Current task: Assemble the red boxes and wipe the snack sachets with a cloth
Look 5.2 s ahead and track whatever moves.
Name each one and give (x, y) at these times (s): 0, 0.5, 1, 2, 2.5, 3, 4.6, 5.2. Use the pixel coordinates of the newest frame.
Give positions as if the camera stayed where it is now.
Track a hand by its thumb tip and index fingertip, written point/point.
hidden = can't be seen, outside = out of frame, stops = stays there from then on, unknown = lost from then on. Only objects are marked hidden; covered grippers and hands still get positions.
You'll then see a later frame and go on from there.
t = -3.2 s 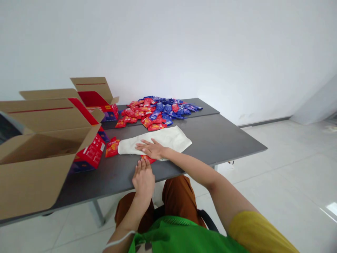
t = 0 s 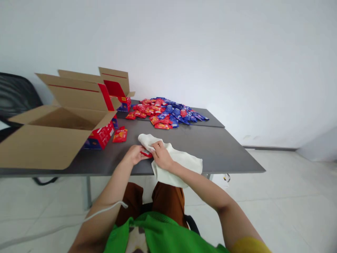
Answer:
white cloth: (171, 163) (168, 159) (168, 152) (199, 158) (199, 159) (199, 158) (157, 164) (159, 155)
red snack sachet: (146, 154) (144, 156) (146, 153) (117, 134) (115, 138) stops
red snack sachet: (154, 120) (154, 120) (154, 120) (154, 120) (154, 120) (155, 121) (149, 137) (144, 146)
right hand: (152, 149)/(150, 145) (144, 151)/(145, 151) (144, 145)/(145, 147) (179, 148)/(181, 151) (179, 148)/(181, 151) (179, 148)/(181, 150) (140, 139)/(141, 139) (156, 132)/(158, 125)

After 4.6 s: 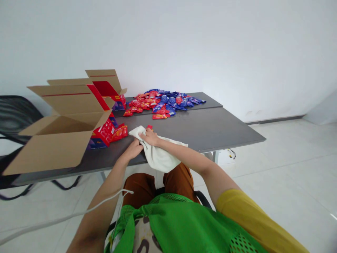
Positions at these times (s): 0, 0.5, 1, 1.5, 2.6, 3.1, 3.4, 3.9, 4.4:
white cloth: (160, 152) (162, 144) (162, 144) (167, 137) (167, 140) (167, 142) (172, 142) (177, 147) (180, 146)
red snack sachet: (149, 129) (146, 138) (141, 141) (141, 140) (140, 135) (146, 141) (149, 146) (147, 141) (119, 131)
left hand: (145, 146)/(146, 134) (144, 146)/(145, 137) (147, 147)/(145, 141) (144, 141)/(127, 134) (137, 138)/(140, 139) (148, 142)/(149, 140) (149, 143)/(150, 141) (142, 140)/(145, 139) (120, 134)/(116, 130)
right hand: (139, 131)/(141, 132) (154, 123)/(155, 116) (139, 132)/(135, 129) (143, 135)/(139, 131) unknown

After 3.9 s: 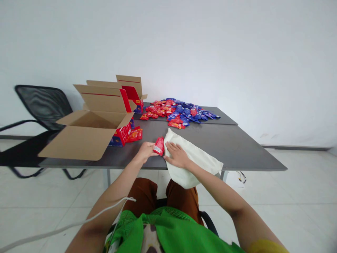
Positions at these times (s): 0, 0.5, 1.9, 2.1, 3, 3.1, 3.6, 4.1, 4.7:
white cloth: (190, 159) (192, 158) (201, 159) (201, 159) (199, 158) (200, 158) (196, 159) (187, 159) (178, 158)
red snack sachet: (159, 147) (134, 133) (131, 136) stops
red snack sachet: (176, 126) (176, 126) (176, 126) (176, 126) (173, 137) (172, 142) (171, 144) (167, 144) (162, 144)
left hand: (156, 146)/(160, 145) (136, 135)/(133, 132) (157, 130)/(159, 131) (165, 129)/(167, 128) (167, 142)/(167, 139) (166, 148)/(165, 143) (164, 154)/(164, 144) (162, 153)/(163, 145) (158, 151)/(163, 145)
right hand: (164, 156)/(165, 143) (167, 157)/(168, 145) (180, 154)/(184, 143) (180, 153)/(184, 143) (181, 153)/(184, 145) (184, 150)/(184, 145) (181, 157)/(182, 150) unknown

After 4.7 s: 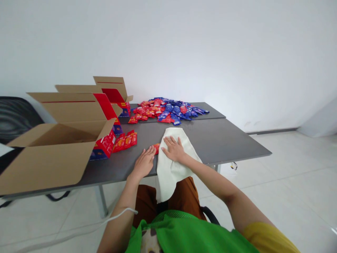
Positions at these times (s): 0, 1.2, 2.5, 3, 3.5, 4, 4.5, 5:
white cloth: (174, 160) (182, 162) (171, 159) (189, 158) (193, 156) stops
red snack sachet: (156, 148) (158, 145) hidden (153, 140) (140, 135) (131, 138) (130, 137) hidden
left hand: (152, 157)/(156, 149) (152, 158)/(158, 150) (149, 162)/(157, 154) (153, 143)/(145, 140) (146, 138)/(142, 135) (128, 138)/(128, 137) (132, 141)/(131, 137) (138, 124)/(135, 124)
right hand: (162, 148)/(164, 139) (166, 157)/(163, 147) (151, 150)/(146, 144) (174, 159)/(166, 152) (178, 158)/(175, 147) unknown

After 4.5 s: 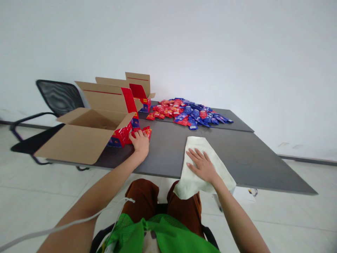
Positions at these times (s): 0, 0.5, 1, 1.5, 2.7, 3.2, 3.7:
white cloth: (203, 167) (203, 166) (203, 164) (204, 166) (182, 171) stops
red snack sachet: (151, 117) (152, 115) (161, 124) (173, 137) (164, 150) hidden hidden
left hand: (146, 137)/(145, 133) (154, 121)/(152, 120) (157, 119)/(145, 109) (174, 142)/(161, 122) (165, 150)/(159, 139) unknown
right hand: (188, 164)/(187, 152) (188, 164)/(187, 151) (189, 163)/(187, 150) (188, 166)/(188, 151) (169, 155)/(168, 142) (170, 153)/(167, 144) (173, 155)/(167, 146)

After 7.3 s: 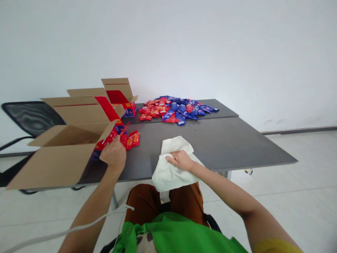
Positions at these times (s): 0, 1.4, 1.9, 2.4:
white cloth: (175, 165) (175, 166) (178, 166) (181, 152)
left hand: (118, 142)/(117, 137) (158, 166)/(162, 174) (153, 125)/(145, 119) (150, 112)/(143, 113)
right hand: (166, 158)/(172, 162) (164, 159)/(169, 162) (167, 170)/(165, 153) (168, 162)/(164, 152)

